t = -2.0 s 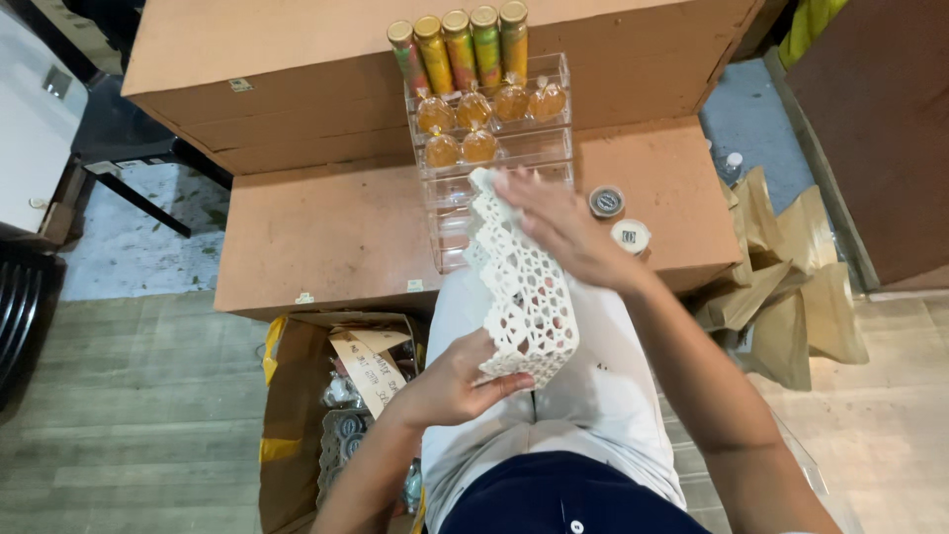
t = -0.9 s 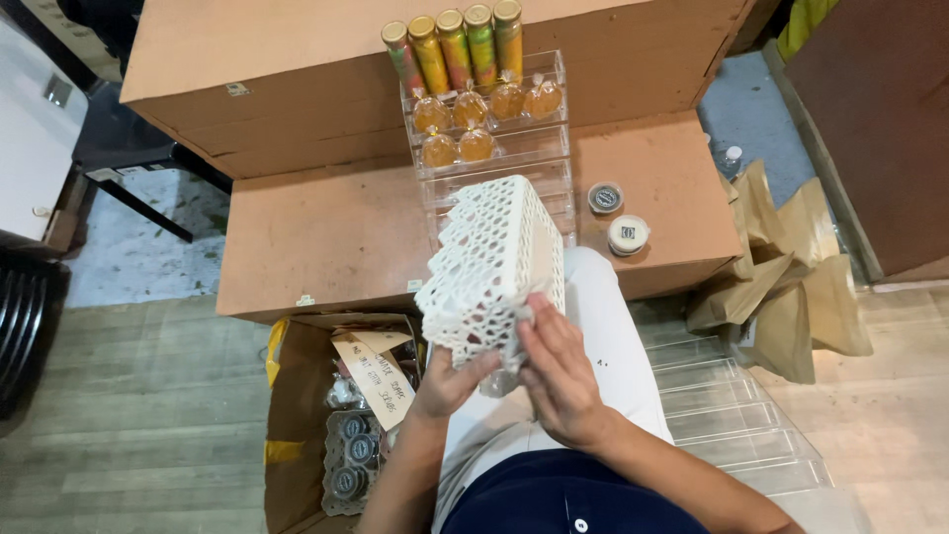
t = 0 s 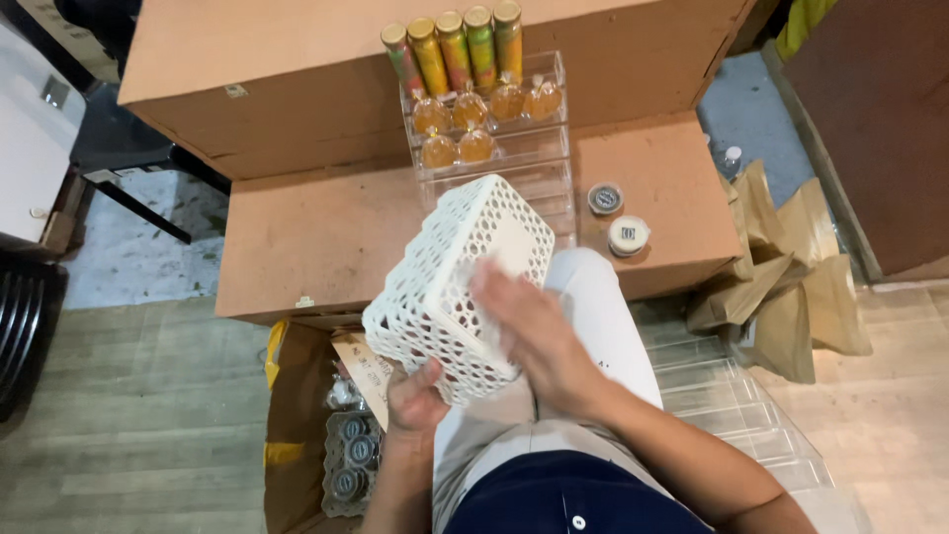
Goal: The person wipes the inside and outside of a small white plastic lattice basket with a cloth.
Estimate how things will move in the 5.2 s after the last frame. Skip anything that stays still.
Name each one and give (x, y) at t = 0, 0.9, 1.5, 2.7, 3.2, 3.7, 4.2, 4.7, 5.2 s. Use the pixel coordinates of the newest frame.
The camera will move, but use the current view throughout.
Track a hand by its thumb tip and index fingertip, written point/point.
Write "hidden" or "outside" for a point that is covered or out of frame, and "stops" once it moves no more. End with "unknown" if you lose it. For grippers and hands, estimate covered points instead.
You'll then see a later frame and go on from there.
white plastic lattice basket: (460, 282) (490, 292) (512, 324) (470, 285) (465, 299) (473, 300) (466, 293) (491, 306) (466, 287)
small grayish-white cloth: (477, 282) (563, 228) (560, 239) (484, 213) (482, 251) (488, 237) (466, 271) (497, 229) (530, 261)
left hand: (432, 364)/(427, 314) (484, 398)/(481, 341) (471, 288)/(492, 264) (481, 345)/(472, 343) (482, 348)/(477, 341) (487, 341)/(483, 321) (484, 360)/(479, 347) (484, 390)/(473, 388) (455, 355)/(442, 352)
right hand: (500, 345)/(475, 300) (572, 240)/(557, 214) (571, 248)/(551, 230) (510, 264)/(487, 223) (493, 288)/(489, 239) (521, 298)/(510, 257) (485, 346)/(464, 288) (524, 242)/(509, 243) (525, 250)/(524, 250)

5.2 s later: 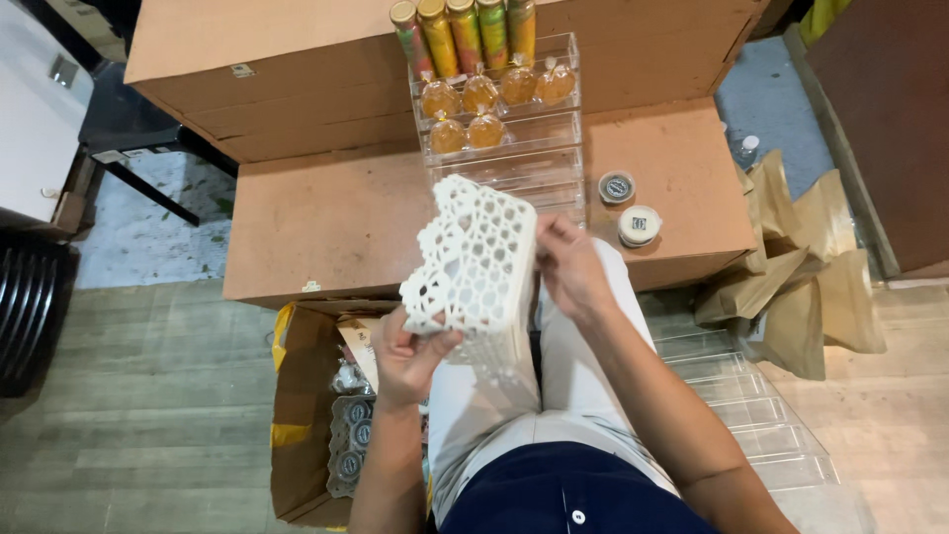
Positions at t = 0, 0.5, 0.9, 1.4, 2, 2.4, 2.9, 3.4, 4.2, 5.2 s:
white plastic lattice basket: (474, 274) (442, 272) (443, 279) (451, 296) (464, 265) (437, 277) (486, 298) (546, 267) (533, 260) (532, 260)
small grayish-white cloth: (540, 249) (530, 323) (465, 316) (452, 272) (524, 285) (568, 293) (596, 298) (658, 282) hidden (446, 297)
left hand: (462, 343)/(449, 339) (374, 313)/(352, 282) (360, 311)/(339, 276) (377, 308)/(362, 277) (518, 348)/(520, 357) (512, 338)/(535, 346) (569, 343)/(572, 344) (477, 306)/(442, 279) (456, 334)/(422, 274) (440, 325)/(420, 277)
right hand: (535, 238)/(534, 237) (520, 338)/(518, 337) (459, 357)/(446, 348) (472, 297)/(458, 292) (562, 265)/(527, 250) (589, 287)/(559, 273) (589, 312)/(579, 280) (651, 280)/(650, 265) (482, 341)/(465, 330) (451, 322)/(446, 326)

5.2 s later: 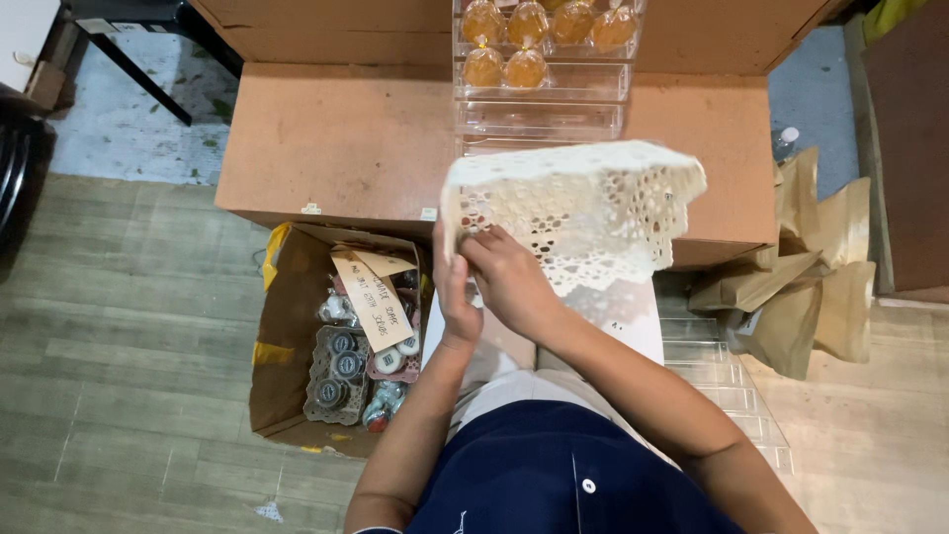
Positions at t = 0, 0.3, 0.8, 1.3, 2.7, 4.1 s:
white plastic lattice basket: (571, 215) (571, 204) (557, 205) (590, 225) (584, 261) (608, 243)
small grayish-white cloth: (469, 240) (479, 218) (564, 181) hidden (531, 166) (657, 170)
left hand: (462, 268)/(446, 214) (464, 260)/(474, 224) (463, 238)/(446, 197) (491, 245)/(480, 205) (497, 243)/(491, 202) (631, 181)/(616, 158)
right hand: (470, 267)/(463, 271) (471, 232)/(469, 224) (575, 201)/(564, 195) (498, 236)/(495, 234) (520, 202)/(523, 205) (645, 205)/(642, 202)

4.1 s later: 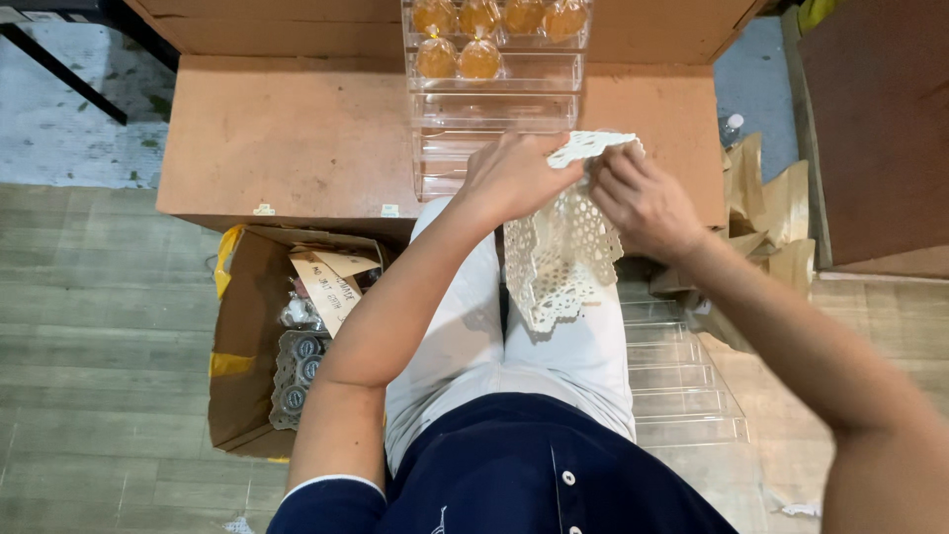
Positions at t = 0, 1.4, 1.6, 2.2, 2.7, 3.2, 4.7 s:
small grayish-white cloth: (611, 157) (567, 251) (543, 281) (544, 276) (546, 270) (535, 312) (536, 280)
left hand: (584, 170)/(570, 147) (598, 175)/(582, 149) (590, 174)/(575, 151) (581, 176)/(570, 153) (584, 174)/(571, 151) (597, 184)/(584, 155) (599, 189)/(572, 157)
right hand: (600, 192)/(598, 190) (562, 268)/(562, 273) (542, 290)/(537, 284) (549, 205)/(542, 196) (550, 297)/(538, 283) (536, 337)/(524, 341) (545, 274)/(543, 256)

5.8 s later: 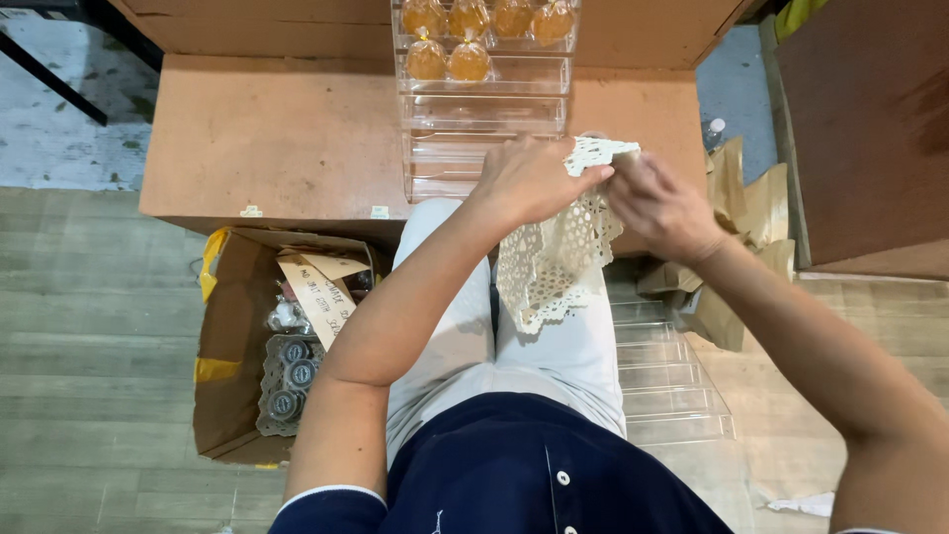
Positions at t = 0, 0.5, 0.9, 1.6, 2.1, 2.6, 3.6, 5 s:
small grayish-white cloth: (623, 160) hidden hidden (537, 236) (525, 238) (511, 241) hidden (527, 227)
left hand: (609, 174)/(578, 158) (608, 176)/(577, 156) (600, 168)/(566, 153) (583, 166)/(544, 155) (567, 178)/(543, 161) (562, 171)/(538, 159) (547, 159)/(534, 158) (560, 169)/(527, 157)
right hand: (624, 201)/(609, 193) (591, 212)/(589, 206) (580, 194)/(570, 192) (536, 247)/(535, 244) (481, 251)/(481, 238) (502, 257)/(496, 255) (472, 205)/(477, 199) (508, 246)/(507, 245)

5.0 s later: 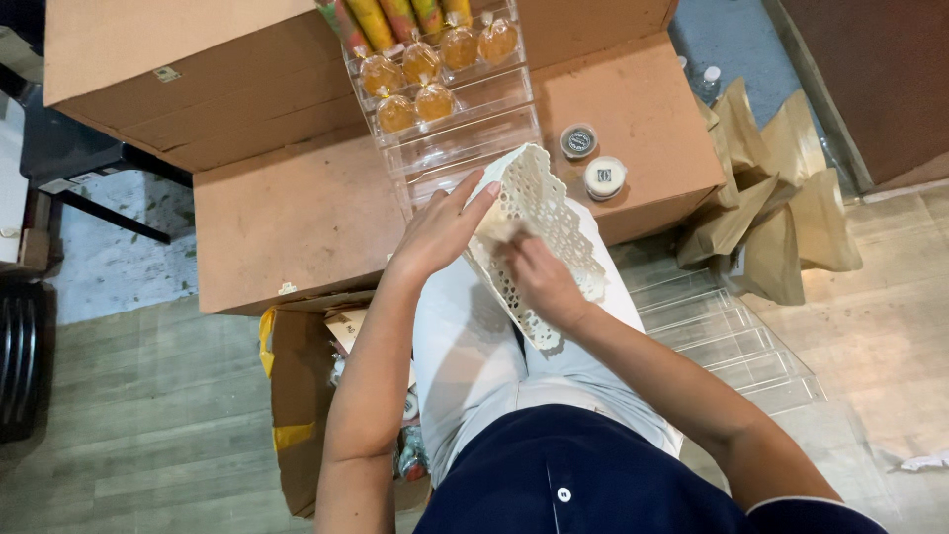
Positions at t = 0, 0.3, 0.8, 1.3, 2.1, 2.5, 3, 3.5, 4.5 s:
white plastic lattice basket: (534, 240) (541, 245) (544, 248) (540, 239) (552, 239) (549, 238) (556, 232) (481, 266) (489, 239)
small grayish-white cloth: (513, 242) hidden hidden hidden (552, 269) (529, 308) (508, 257) (528, 220) (416, 213)
left hand: (504, 189)/(484, 182) (514, 190)/(492, 181) (521, 194)/(498, 181) (509, 194)/(492, 181) (541, 196)/(520, 174) (530, 191)/(508, 177) (535, 187)/(512, 172) (457, 313)/(433, 299) (417, 316)/(416, 325)
right hand: (499, 265)/(499, 264) (500, 232)/(498, 202) (514, 241)/(513, 201) (522, 308)/(497, 294) (563, 300)/(555, 288) (537, 339)/(529, 336) (489, 288)/(496, 242) (506, 259)/(502, 225) (414, 303)/(398, 231)

